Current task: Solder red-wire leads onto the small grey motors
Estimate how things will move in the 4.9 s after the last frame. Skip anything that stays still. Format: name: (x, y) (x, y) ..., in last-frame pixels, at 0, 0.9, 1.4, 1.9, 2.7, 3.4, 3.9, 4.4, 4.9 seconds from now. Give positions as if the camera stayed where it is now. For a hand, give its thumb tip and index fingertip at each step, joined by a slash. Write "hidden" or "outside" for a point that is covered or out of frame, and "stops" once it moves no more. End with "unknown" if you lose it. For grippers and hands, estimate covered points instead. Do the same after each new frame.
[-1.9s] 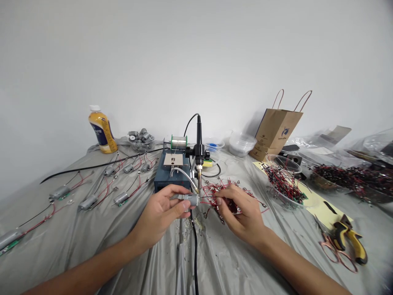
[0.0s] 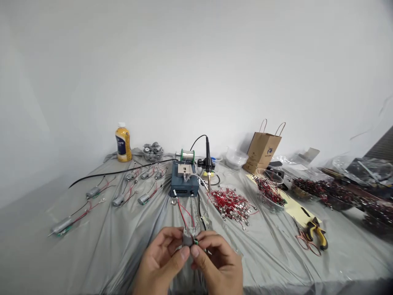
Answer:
small grey motor with leads: (188, 240) (119, 240) (84, 240) stops
small grey motor: hidden hidden hidden hidden hidden hidden (194, 211) (191, 201) (192, 203)
red wire with metal terminal: hidden hidden hidden hidden hidden (227, 185) (226, 184) (219, 185) (219, 190)
left hand: (186, 244)/(181, 234) (86, 238)/(79, 237) (83, 212)/(80, 214) (149, 149)/(146, 147) unknown

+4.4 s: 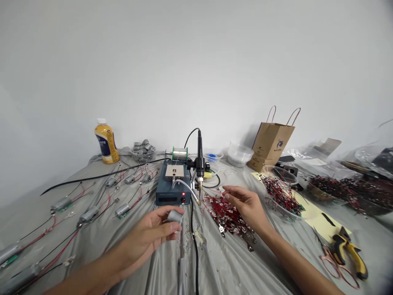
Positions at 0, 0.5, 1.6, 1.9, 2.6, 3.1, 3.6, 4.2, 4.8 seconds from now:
small grey motor: (175, 217) (177, 219) (190, 211) stops
red wire with metal terminal: (216, 190) (217, 196) (216, 208) (215, 208) (214, 211) stops
left hand: (180, 222)/(182, 211) (183, 221)/(180, 211) (192, 213)/(189, 203) stops
right hand: (225, 194)/(223, 189) (225, 196)/(223, 198) (227, 211)/(225, 213) (226, 213)/(225, 214) (224, 215)/(223, 217) stops

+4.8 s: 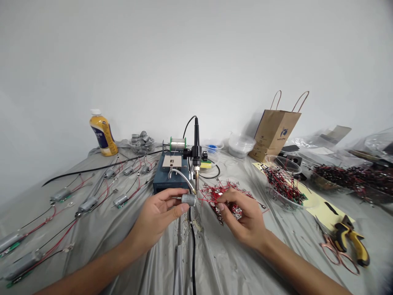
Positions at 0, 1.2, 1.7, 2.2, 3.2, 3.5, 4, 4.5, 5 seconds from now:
small grey motor: (189, 199) (188, 207) (186, 210) (191, 231) (187, 247) (186, 248) (188, 251) (184, 267) (182, 291)
red wire with metal terminal: (211, 200) (209, 204) (208, 206) (214, 227) (218, 266) (218, 267) (222, 269) outside outside
black and red lead with small circuit board: hidden hidden hidden hidden (288, 168) (297, 159) (301, 162) (241, 212) (220, 210)
left hand: (189, 203)/(187, 191) (188, 204)/(187, 200) (188, 208)/(186, 205) (187, 222)/(189, 218) (187, 235)/(191, 232) (187, 238)/(191, 234) (184, 246)/(191, 238) (177, 287)/(189, 256) outside/(190, 275)
right hand: (221, 206)/(219, 208) (221, 208)/(221, 211) (222, 209)/(222, 212) (269, 175)/(264, 174) (299, 169)/(292, 170) (309, 153)/(298, 153) (309, 166)/(298, 154) (256, 216)/(240, 211) (237, 209)/(223, 209)

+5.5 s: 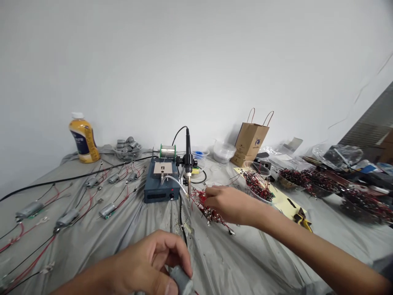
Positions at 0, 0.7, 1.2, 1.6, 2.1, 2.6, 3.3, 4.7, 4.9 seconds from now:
small grey motor: (181, 281) (184, 255) (178, 231) (178, 214) (181, 207) (182, 205) stops
red wire with metal terminal: (198, 282) (197, 271) (202, 251) (193, 220) (199, 216) stops
black and red lead with small circuit board: (211, 197) (213, 178) (215, 180) (211, 189) (207, 198) (204, 201) stops
left hand: outside/(189, 272) (182, 255)/(184, 245) (178, 237)/(180, 225) (180, 215)/(177, 207) (181, 209)/(178, 201) (184, 207)/(180, 198) stops

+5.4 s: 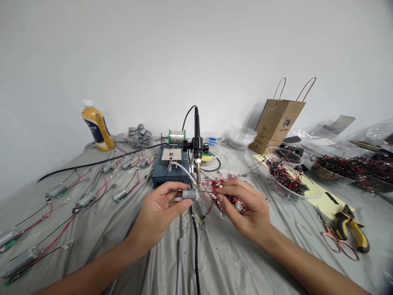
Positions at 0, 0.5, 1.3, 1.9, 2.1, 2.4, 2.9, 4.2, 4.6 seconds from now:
small grey motor: (190, 194) (190, 195) (190, 195) (190, 196) (190, 196) (190, 196) (190, 197) (176, 225) (178, 245)
red wire with metal terminal: (209, 209) (208, 209) (209, 210) (209, 210) (209, 210) (209, 210) (210, 210) (207, 228) (192, 222)
black and red lead with small circuit board: (216, 193) (215, 193) (215, 193) (215, 194) (215, 194) (215, 194) (214, 195) (221, 265) (187, 262)
left hand: (191, 198)/(188, 188) (192, 199)/(188, 188) (192, 199)/(188, 189) (192, 199)/(188, 189) (192, 199)/(188, 189) (192, 199)/(188, 189) (191, 200)/(187, 190) (169, 238)/(170, 213) (167, 274)/(165, 243)
right hand: (221, 197)/(215, 193) (221, 198)/(215, 195) (222, 198)/(215, 195) (222, 198)/(216, 196) (222, 198)/(216, 195) (222, 198)/(216, 195) (221, 199)/(216, 196) (209, 287)/(201, 254) (181, 278)/(187, 257)

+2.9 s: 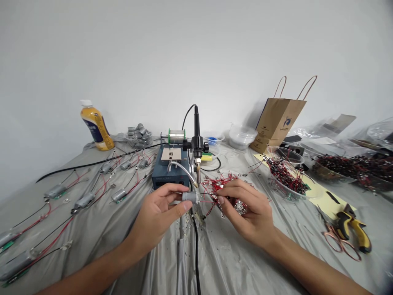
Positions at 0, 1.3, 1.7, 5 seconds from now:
small grey motor: (190, 197) (169, 235) (172, 257) outside
red wire with metal terminal: (210, 211) (207, 229) (192, 223) hidden
black and red lead with small circuit board: (215, 195) (222, 266) (187, 264) hidden
left hand: (191, 200)/(187, 190) (169, 240)/(169, 214) (167, 276)/(165, 245) unknown
right hand: (222, 199)/(216, 196) (210, 290)/(202, 255) (181, 281)/(187, 259) (268, 153)/(267, 151)

